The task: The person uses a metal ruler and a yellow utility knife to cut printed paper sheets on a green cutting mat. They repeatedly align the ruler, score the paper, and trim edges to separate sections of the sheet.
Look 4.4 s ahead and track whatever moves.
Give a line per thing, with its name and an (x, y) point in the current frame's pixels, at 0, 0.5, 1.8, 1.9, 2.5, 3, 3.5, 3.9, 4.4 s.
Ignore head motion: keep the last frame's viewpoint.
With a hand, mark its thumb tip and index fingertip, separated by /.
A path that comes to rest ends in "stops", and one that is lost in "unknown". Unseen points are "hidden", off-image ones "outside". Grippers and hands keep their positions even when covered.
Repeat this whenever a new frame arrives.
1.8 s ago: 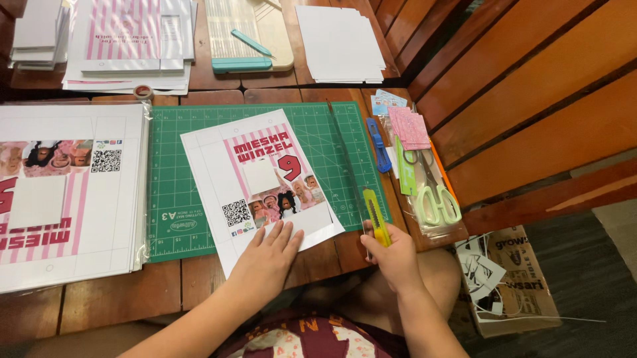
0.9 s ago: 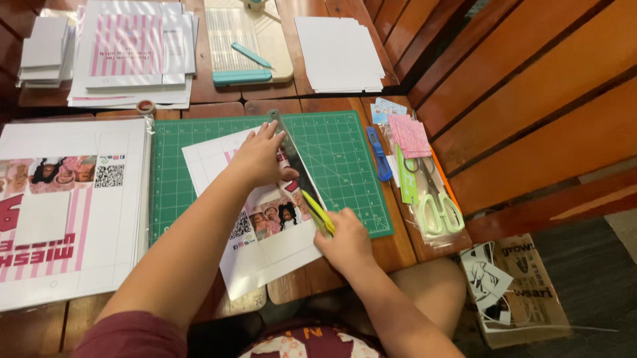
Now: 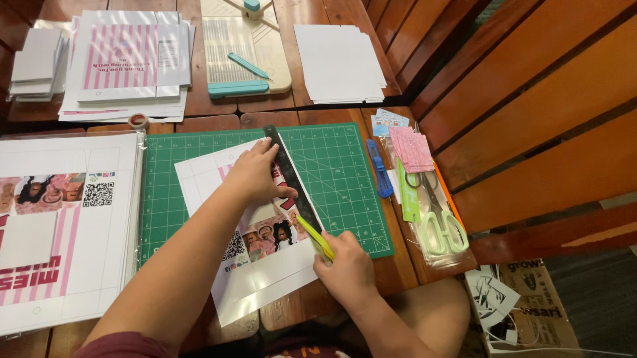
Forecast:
yellow utility knife: (317, 238) (319, 243) (318, 253) stops
right hand: (318, 257)/(324, 232) (320, 263)/(326, 241) (324, 268)/(327, 247) stops

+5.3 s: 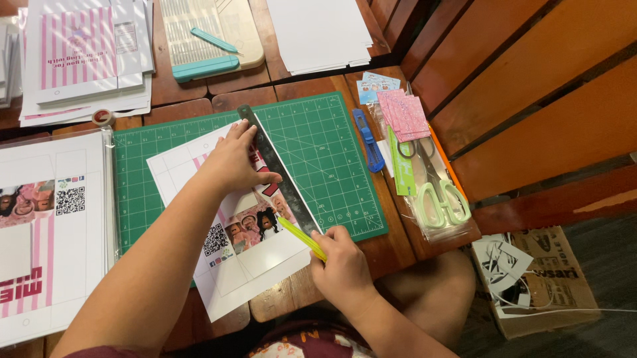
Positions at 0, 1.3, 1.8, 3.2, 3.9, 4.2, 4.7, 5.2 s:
yellow utility knife: (304, 239) (265, 121) (262, 125) (255, 124) (269, 145) (276, 163) (301, 204) (316, 226)
left hand: (280, 181)/(253, 125) (284, 195)/(253, 131) (277, 188)/(251, 131) (279, 194)/(253, 129) (264, 171)/(252, 129) (271, 174)/(255, 131) (285, 198)/(254, 132) (295, 203)/(255, 131)
right hand: (315, 255)/(314, 232) (271, 136)/(267, 110) (267, 136)/(263, 115) (260, 128)/(253, 117) (279, 152)/(269, 140) (287, 172)/(279, 157) (314, 221)/(302, 200) (331, 248)/(322, 222)

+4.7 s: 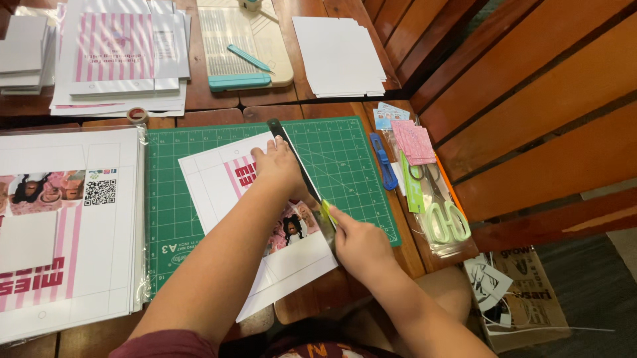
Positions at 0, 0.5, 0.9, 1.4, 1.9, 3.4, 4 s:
yellow utility knife: (329, 214) (340, 236) (349, 238) (340, 233) (343, 230) (337, 228) (337, 228)
left hand: (314, 207)/(287, 145) (323, 212)/(287, 144) (320, 211)/(286, 143) (262, 273)/(241, 276) (229, 302)/(212, 286) (249, 287)/(234, 266) (247, 286)/(225, 261)
right hand: (343, 230)/(329, 211) (354, 257)/(344, 233) (363, 252)/(351, 234) (328, 261)/(347, 246) (334, 256)/(348, 248) (340, 254)/(341, 232) (338, 249)/(345, 246)

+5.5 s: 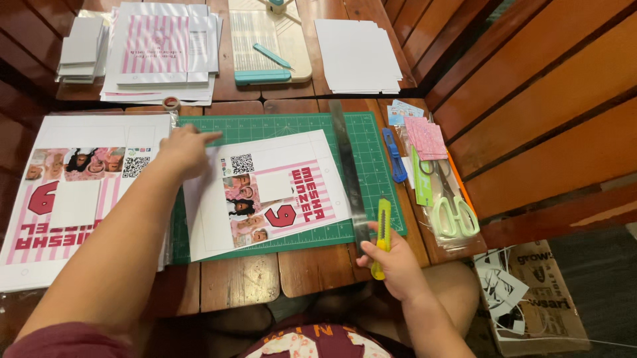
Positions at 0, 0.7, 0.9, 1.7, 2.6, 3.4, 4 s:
metal ruler: (349, 178) (331, 177) stops
yellow utility knife: (382, 237) (365, 229) (367, 228) (370, 226) (346, 232) stops
left hand: (191, 156)/(223, 139) (332, 192)/(320, 144) stops
right hand: (364, 244)/(368, 226) (352, 236)/(354, 219) (351, 239)/(353, 216) (356, 239)/(356, 219) (341, 250)/(353, 236) stops

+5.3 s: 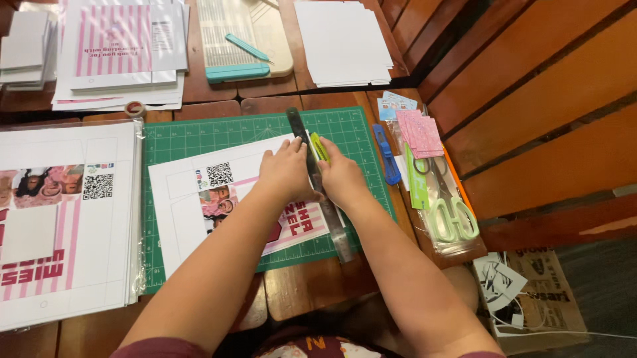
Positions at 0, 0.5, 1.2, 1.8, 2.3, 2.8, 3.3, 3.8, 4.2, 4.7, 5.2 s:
yellow utility knife: (320, 148) (316, 149) (312, 151) (319, 167) (331, 195) (343, 222) (349, 237) (351, 241) (352, 243) (378, 234) (338, 222)
left hand: (325, 201)/(305, 144) (321, 197)/(304, 144) (321, 188)/(305, 145) (313, 176)/(304, 146) (316, 193)/(304, 147) (323, 202)/(304, 148) (325, 205)/(304, 150) (329, 203)/(306, 155) (329, 203)/(306, 156) (329, 204)/(304, 162) (262, 230)/(251, 211)
right hand: (320, 163)/(321, 140) (319, 163)/(318, 142) (318, 159)/(314, 142) (327, 177)/(319, 159) (340, 212)/(332, 190) (354, 241)/(344, 218) (358, 259)/(350, 233) (359, 264)/(353, 235) (360, 265)/(354, 236) (373, 254)/(381, 220) (333, 247)/(345, 227)

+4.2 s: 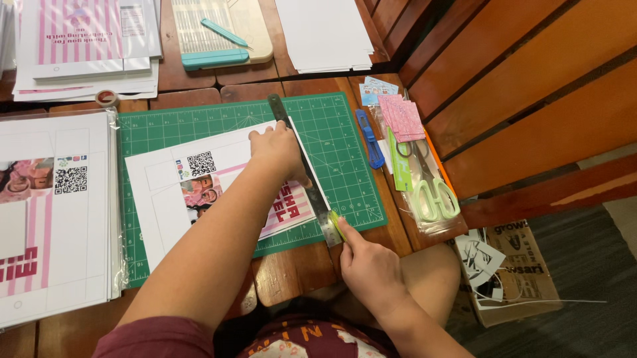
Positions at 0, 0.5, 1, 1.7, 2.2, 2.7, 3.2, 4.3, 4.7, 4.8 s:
printed sheet with pink stripes: (226, 194) (226, 194) (226, 194) (231, 189) (231, 190) (233, 189) (239, 182) (228, 187) stops
metal ruler: (304, 169) (304, 168) (298, 163) (339, 141) (337, 143) (337, 143) (337, 143) (342, 144) stops
yellow utility knife: (338, 226) (364, 215) (324, 206) (374, 167) (323, 169) (325, 167) (333, 211) (369, 188) (373, 182) (373, 178)
left hand: (314, 187)/(289, 142) (314, 189)/(288, 148) (247, 216)/(235, 197) (192, 248)/(162, 230) (193, 248)/(162, 229) (192, 250)/(160, 228) (225, 255)/(224, 243) (176, 208)/(159, 195) (179, 207)/(165, 193) (181, 207)/(167, 193)
right hand: (347, 247)/(340, 219) (359, 235)/(366, 202) (320, 231)/(331, 211) (352, 195)/(373, 178) (312, 189)/(321, 188) (311, 193)/(322, 186) (315, 221)/(318, 219) (359, 220)/(369, 203) (358, 204)/(376, 196) (359, 205)/(376, 193)

